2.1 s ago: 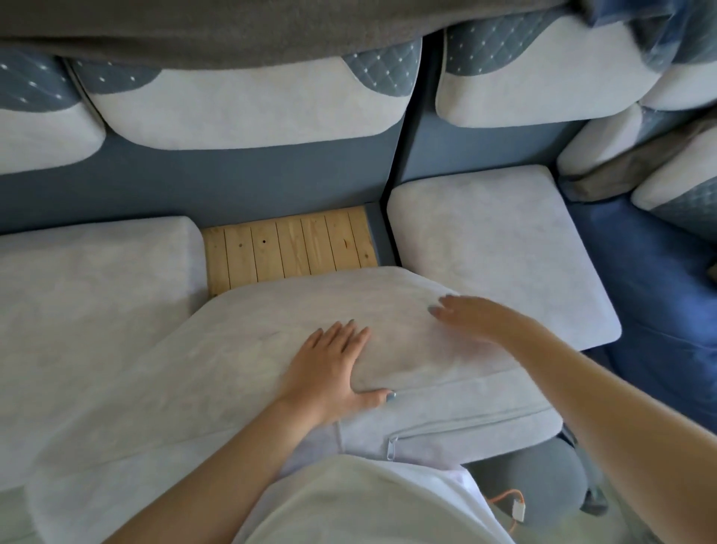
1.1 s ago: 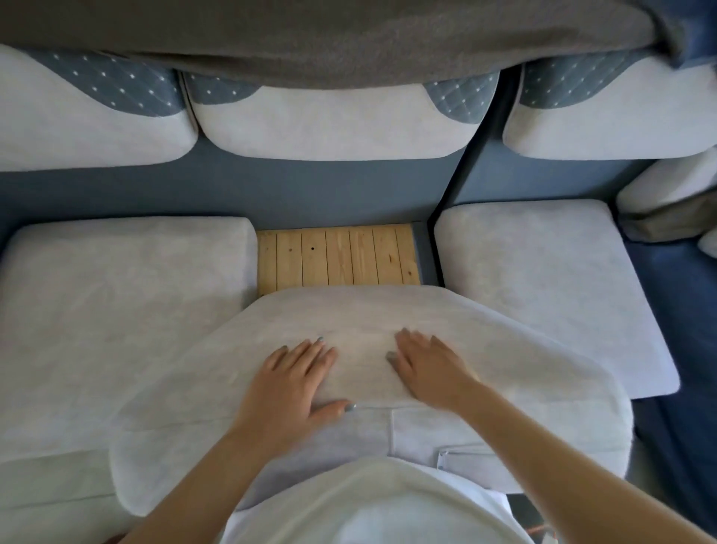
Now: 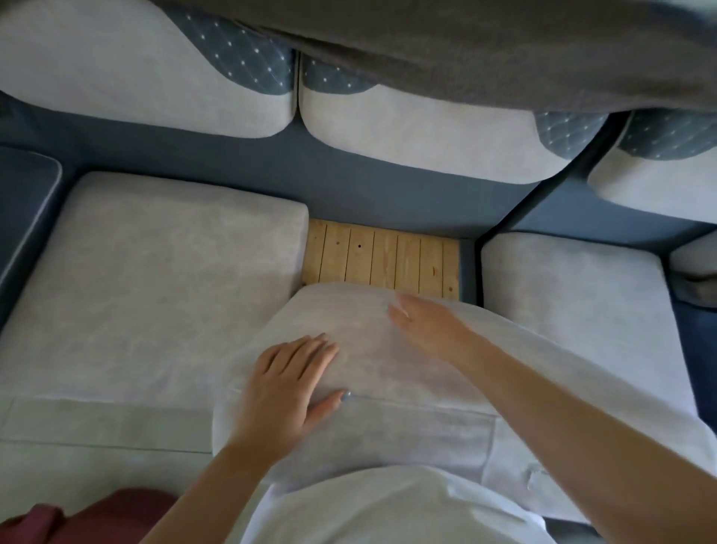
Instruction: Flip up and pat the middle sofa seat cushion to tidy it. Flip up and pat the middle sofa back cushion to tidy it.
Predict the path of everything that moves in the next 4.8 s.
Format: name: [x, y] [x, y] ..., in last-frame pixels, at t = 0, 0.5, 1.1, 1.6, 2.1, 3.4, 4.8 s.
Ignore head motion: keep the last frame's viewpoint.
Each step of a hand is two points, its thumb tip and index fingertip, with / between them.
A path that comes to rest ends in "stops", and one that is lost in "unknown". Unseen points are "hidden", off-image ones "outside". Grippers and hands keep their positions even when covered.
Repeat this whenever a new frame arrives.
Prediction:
light grey sofa seat cushion with ribbed underside: [426, 393] [412, 383] [402, 388] [387, 393] [428, 375] [452, 218] [409, 226]
left hand: [340, 388]/[328, 349] [299, 391]/[300, 353] [268, 434]/[270, 383] [255, 440]/[271, 408] [242, 405]/[271, 377] [399, 207]/[399, 187] [376, 328]/[376, 324]
right hand: [385, 311]/[394, 300] [327, 336]/[330, 314] [290, 321]/[288, 314] [227, 358]/[224, 370] [317, 354]/[303, 320] [501, 213]/[490, 195] [421, 336]/[411, 327]

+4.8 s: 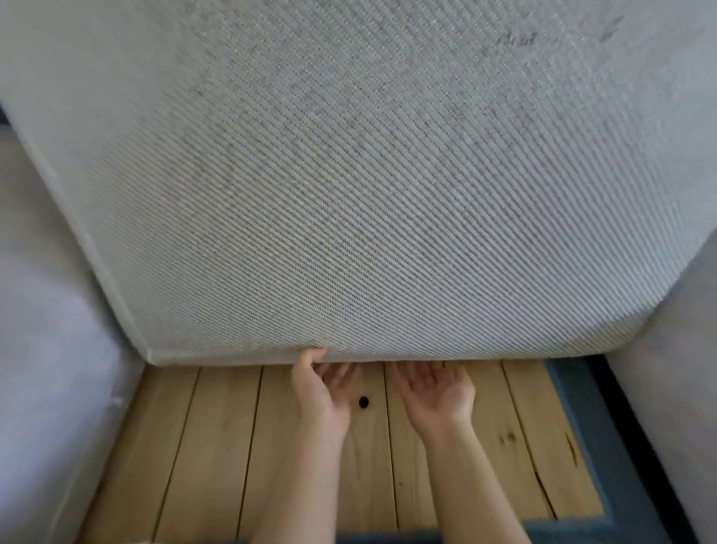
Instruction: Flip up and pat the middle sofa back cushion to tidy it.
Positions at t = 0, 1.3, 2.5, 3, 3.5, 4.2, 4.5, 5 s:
light grey sofa seat cushion with ribbed underside: [375, 146] outside outside stops
left hand: [331, 354]/[330, 345] outside outside outside outside unknown
right hand: [451, 362]/[423, 348] outside unknown

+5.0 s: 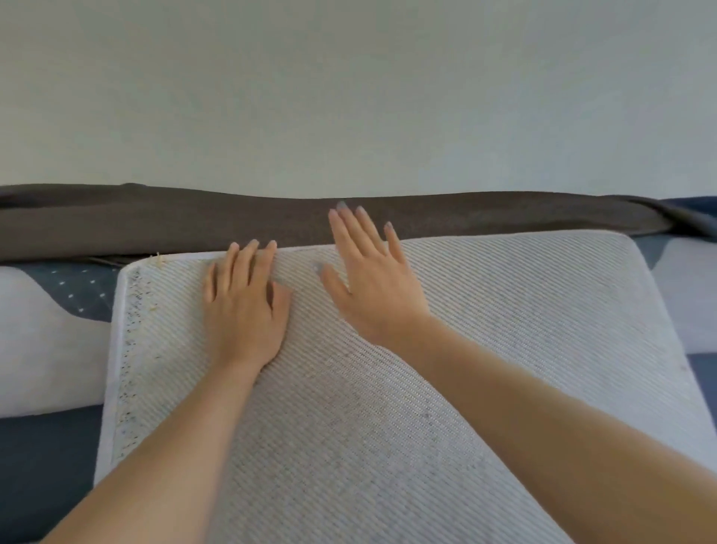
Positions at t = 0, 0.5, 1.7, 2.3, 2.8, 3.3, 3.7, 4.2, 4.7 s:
left hand: [272, 279]/[265, 247] [329, 273]/[322, 243] [358, 288]/[326, 243] [358, 287]/[330, 244] stops
right hand: [326, 258]/[337, 208] [353, 263]/[354, 221] [437, 252]/[441, 204] [477, 252]/[495, 207] [504, 246]/[524, 205] [517, 245]/[540, 206] [542, 250]/[554, 211] [588, 226]/[619, 196] [591, 229]/[611, 209]

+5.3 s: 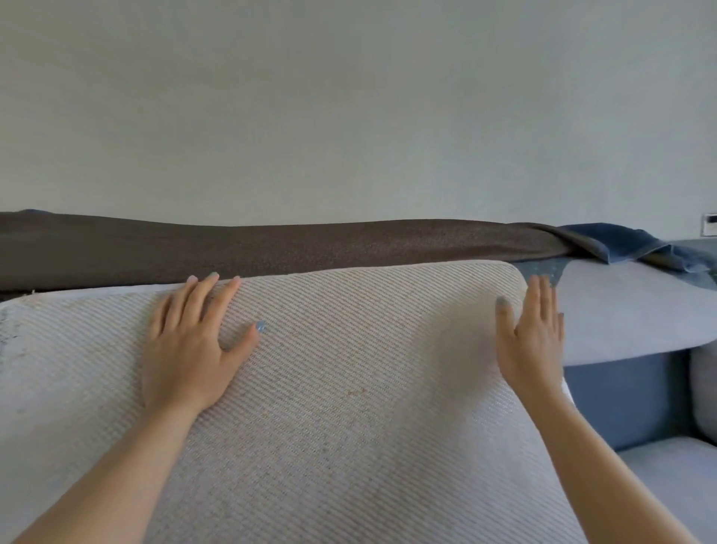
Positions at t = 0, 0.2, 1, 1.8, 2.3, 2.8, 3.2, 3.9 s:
left hand: [254, 320]/[232, 285] [255, 323]/[232, 285] [254, 323]/[232, 285] [250, 321]/[231, 283] [254, 320]/[235, 282] [226, 314]/[230, 282] [211, 316]/[218, 273] [73, 380]/[33, 344]
right hand: [502, 302]/[533, 278] [473, 317]/[503, 288] [406, 355]/[422, 308] [346, 366]/[360, 314] [316, 388]/[328, 329] [281, 360]/[289, 304] [244, 389]/[256, 332] [161, 392]/[172, 328]

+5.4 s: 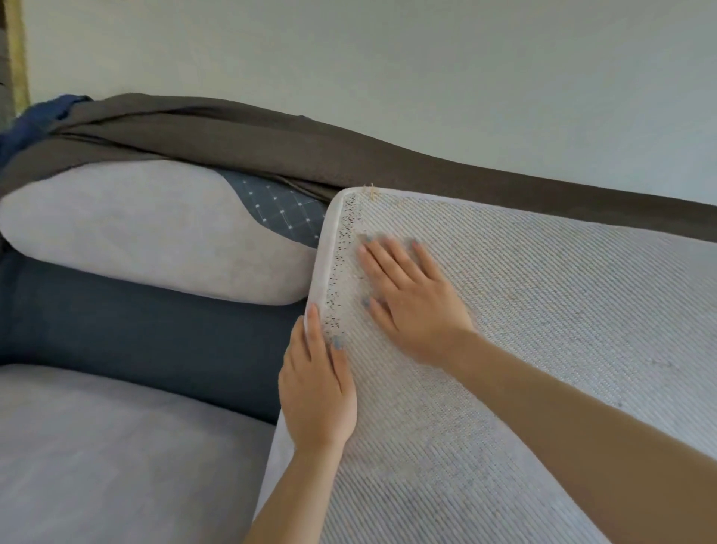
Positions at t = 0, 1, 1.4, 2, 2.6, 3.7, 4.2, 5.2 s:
left hand: [334, 342]/[312, 307] [322, 355]/[308, 322] [319, 360]/[304, 324] [320, 356]/[301, 325] [384, 365]/[317, 342] [361, 380]/[317, 348] stops
right hand: [366, 290]/[365, 238] [315, 320]/[300, 270] [361, 357]/[345, 309] [416, 375]/[410, 319] [478, 380]/[471, 320] [598, 395]/[618, 337] [639, 409]/[655, 351] outside

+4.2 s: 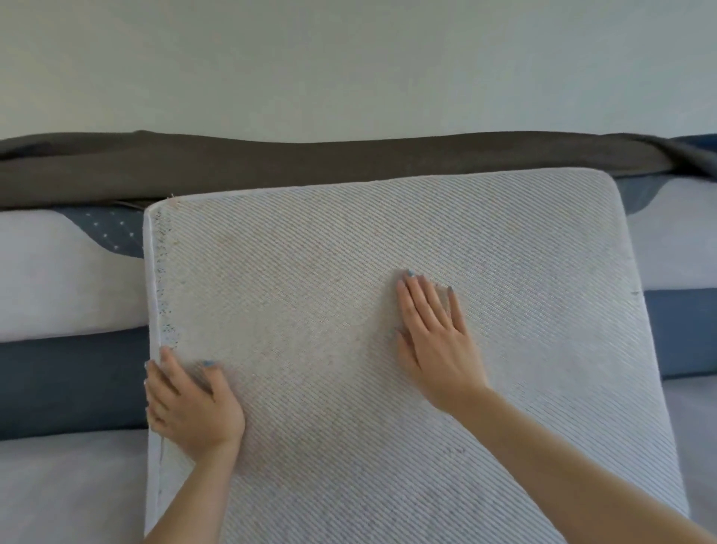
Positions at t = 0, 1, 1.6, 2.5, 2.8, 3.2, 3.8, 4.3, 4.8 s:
right hand: [403, 324]/[412, 276] [467, 314]/[489, 271] [500, 319]/[523, 277] [518, 313]/[547, 274] [525, 318]/[554, 280] [568, 310]/[606, 279] [596, 309]/[640, 295] [548, 378]/[585, 348] [499, 370]/[527, 328]

